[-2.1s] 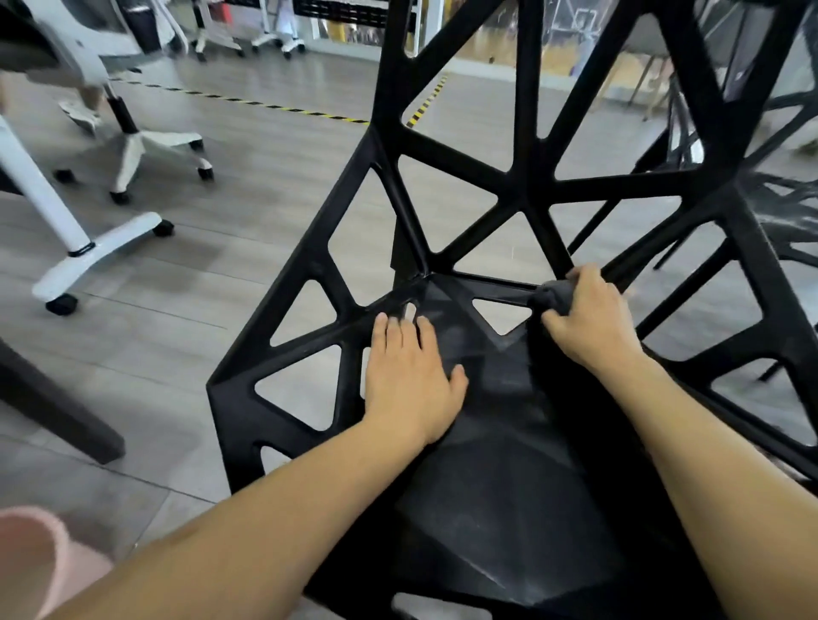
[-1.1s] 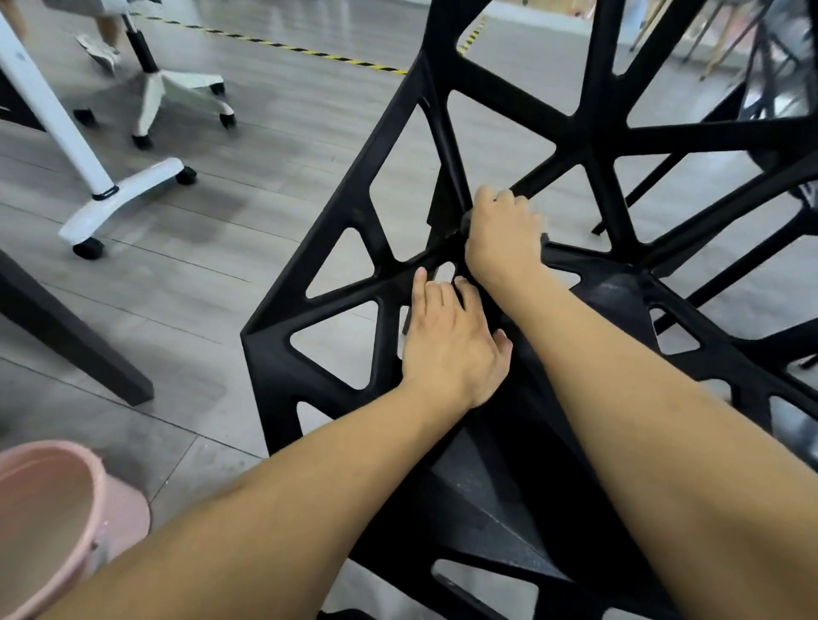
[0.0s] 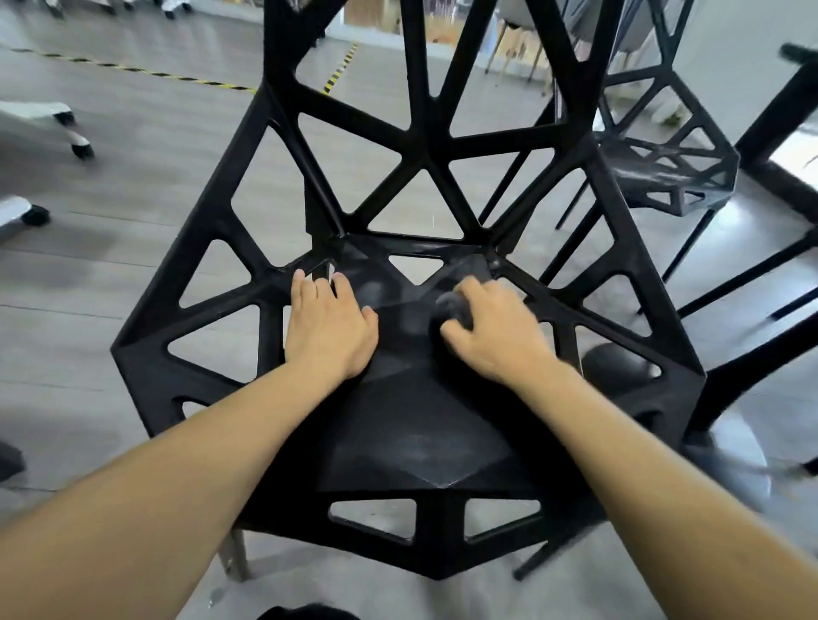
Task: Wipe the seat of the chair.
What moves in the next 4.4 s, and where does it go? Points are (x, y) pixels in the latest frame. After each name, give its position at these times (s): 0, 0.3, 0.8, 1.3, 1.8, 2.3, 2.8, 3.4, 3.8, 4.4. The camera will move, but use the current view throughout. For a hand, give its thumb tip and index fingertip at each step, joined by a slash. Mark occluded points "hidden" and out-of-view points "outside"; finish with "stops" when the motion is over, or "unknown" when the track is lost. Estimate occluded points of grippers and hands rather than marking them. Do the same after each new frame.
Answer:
dark gray cloth: (456, 311) (458, 284) (368, 233) (496, 249) (345, 235) (450, 272) (500, 363) (564, 407) (672, 282) (607, 179)
left hand: (364, 306)/(330, 277) (357, 309)/(332, 276) (355, 309)/(329, 276) (361, 309)/(335, 273) (360, 309)/(328, 275) (352, 309)/(328, 276) (340, 308)/(318, 289) (345, 311)/(326, 285) (516, 334)/(511, 301) (517, 332)/(505, 297)
right hand: (449, 324)/(462, 305) (459, 296)/(471, 274) (370, 240)/(374, 224) (485, 246)/(491, 234) (345, 241)/(343, 228) (447, 284)/(443, 264) (494, 384)/(499, 356) (561, 446)/(561, 399) (655, 294)/(702, 247) (586, 188)/(628, 158)

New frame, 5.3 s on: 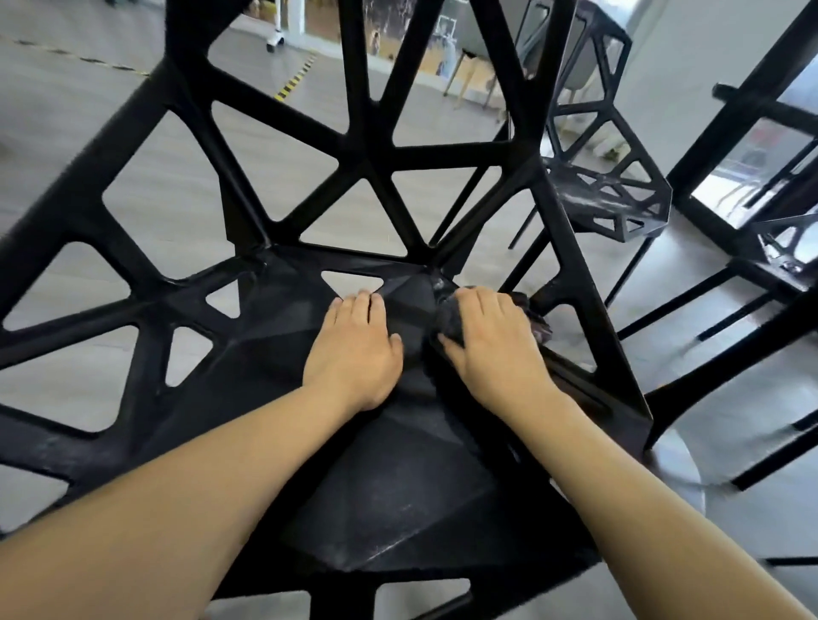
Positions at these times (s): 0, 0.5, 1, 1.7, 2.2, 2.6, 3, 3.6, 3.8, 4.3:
dark gray cloth: (463, 317) (403, 267) (398, 312) (263, 239) (295, 381) (341, 262) (277, 239) (312, 250) (381, 254) (410, 273)
left hand: (395, 331)/(371, 291) (390, 331)/(371, 290) (286, 346)/(275, 312) (227, 349)/(217, 306) (210, 346)/(196, 283) (227, 342)/(220, 292) (220, 348)/(217, 308) stops
right hand: (443, 338)/(463, 305) (396, 275)/(415, 258) (387, 334)/(400, 291) (273, 252)/(283, 228) (299, 404)/(292, 365) (335, 285)/(348, 253) (274, 246)/(291, 226) (311, 272)/(319, 241) (385, 271)/(399, 248) (404, 279)/(425, 257)

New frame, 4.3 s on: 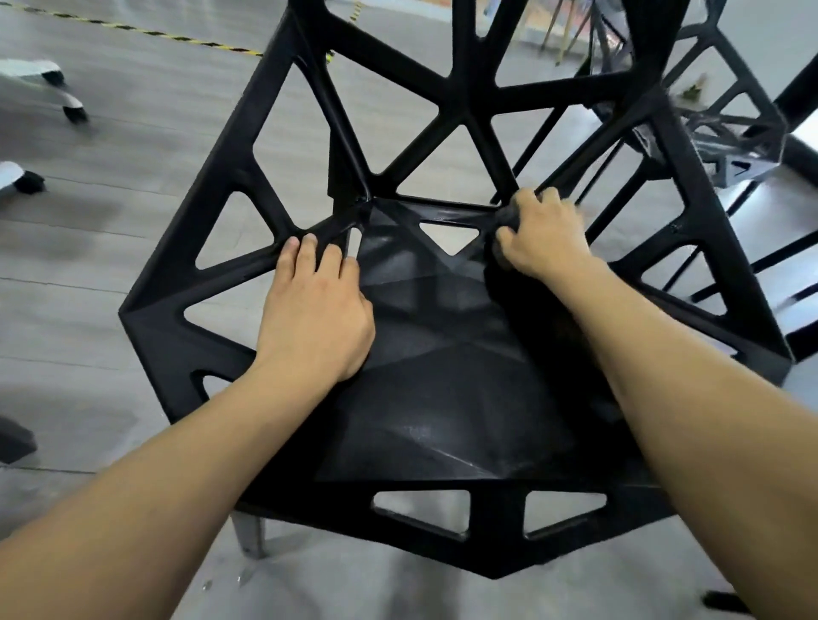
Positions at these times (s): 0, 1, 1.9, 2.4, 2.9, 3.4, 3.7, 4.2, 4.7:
dark gray cloth: (510, 224) (696, 397) (517, 226) (551, 274) (585, 305) (756, 342) (647, 404) (482, 495) (486, 495)
left hand: (354, 291)/(337, 263) (518, 346)/(508, 310) (522, 351)/(509, 304) (517, 348)/(506, 304) (513, 348)/(504, 308) (513, 346)/(504, 313) (499, 336)/(493, 333) (362, 420)/(362, 376) (333, 411)/(360, 378)
right hand: (506, 229)/(525, 207) (675, 429)/(689, 365) (516, 233)/(524, 205) (558, 293)/(557, 245) (587, 334)/(597, 293) (748, 381)/(781, 316) (627, 424)/(656, 379) (467, 539)/(490, 477) (460, 517)/(508, 461)

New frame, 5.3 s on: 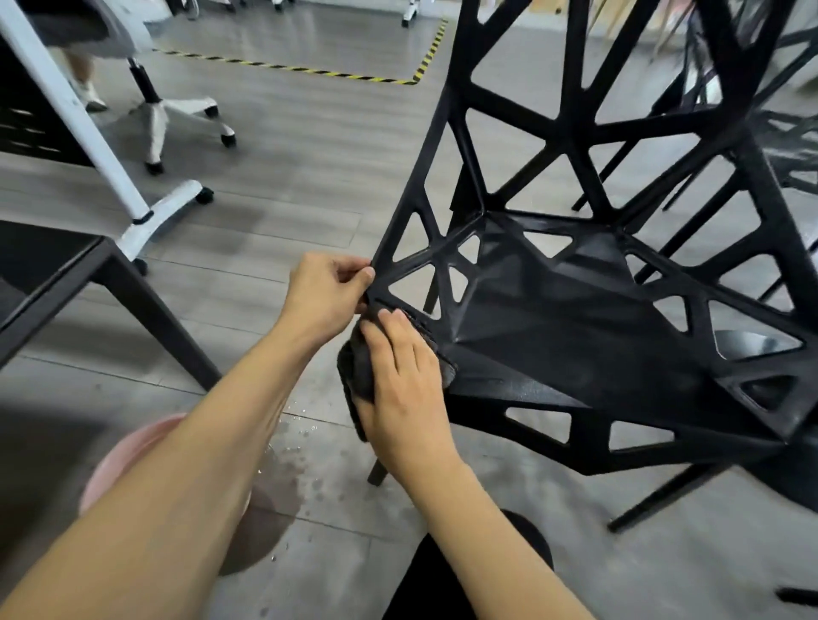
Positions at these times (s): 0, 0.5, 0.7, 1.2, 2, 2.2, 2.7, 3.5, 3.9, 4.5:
dark gray cloth: (371, 364) (414, 341) (438, 285) (435, 264) (414, 237) (394, 283) (468, 354) (481, 225) (475, 247) (491, 277)
left hand: (368, 271)/(374, 269) (368, 267)/(377, 269) (365, 264)/(377, 264) (371, 265)/(385, 274) (367, 267)/(372, 292) (364, 270)/(375, 293) (403, 274)/(421, 249) (462, 300)/(445, 303) (463, 301)/(447, 301) (461, 299)/(449, 292)
right hand: (360, 374)/(371, 323) (412, 341)/(424, 307) (438, 271)/(458, 261) (436, 249)/(449, 235) (414, 218)/(419, 209) (394, 269)/(398, 254) (461, 354)/(471, 317) (484, 225)/(493, 211) (476, 252)/(479, 226) (492, 285)/(490, 257)

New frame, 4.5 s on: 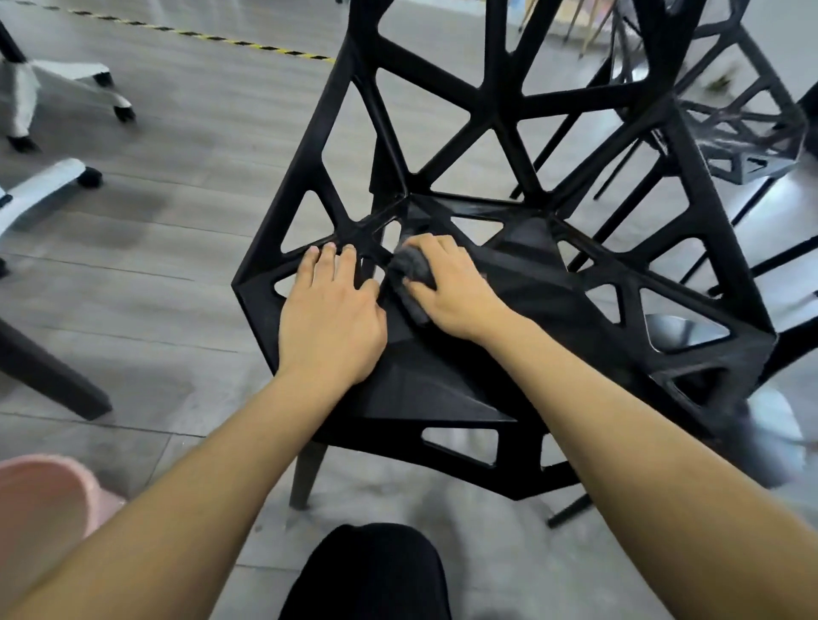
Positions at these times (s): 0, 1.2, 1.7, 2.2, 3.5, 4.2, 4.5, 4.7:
dark gray cloth: (412, 272) (511, 401) (667, 414) (429, 398) (514, 215) (432, 213) (520, 213) (497, 263)
left hand: (372, 301)/(361, 291) (366, 299)/(356, 287) (367, 300)/(357, 290) (368, 299)/(358, 289) (430, 304)/(417, 288) (423, 300)/(413, 289) (422, 299)/(416, 285) (420, 296)/(414, 282)
right hand: (412, 282)/(410, 248) (498, 415)/(512, 367) (664, 419)/(693, 388) (412, 427)/(435, 374) (512, 207)/(530, 197) (433, 213)/(438, 194) (519, 220)/(531, 203) (495, 269)/(495, 245)

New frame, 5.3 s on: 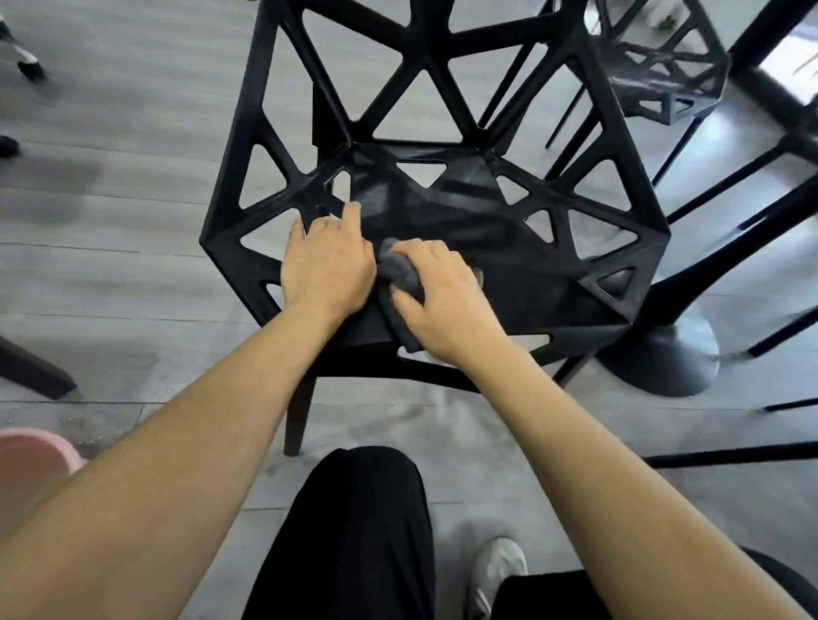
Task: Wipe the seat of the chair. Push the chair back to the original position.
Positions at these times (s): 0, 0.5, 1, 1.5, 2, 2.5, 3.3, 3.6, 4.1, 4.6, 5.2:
dark gray cloth: (401, 284) (437, 324) (605, 309) (468, 291) (465, 250) outside hidden hidden outside outside outside
left hand: (353, 238)/(349, 210) (339, 272)/(343, 265) (336, 266)/(343, 259) (337, 276)/(343, 267) (385, 266)/(381, 256) outside unknown
right hand: (399, 287)/(395, 253) (430, 337)/(443, 294) (600, 313)/(623, 288) (466, 287)/(471, 261) (464, 252)/(460, 212) outside unknown

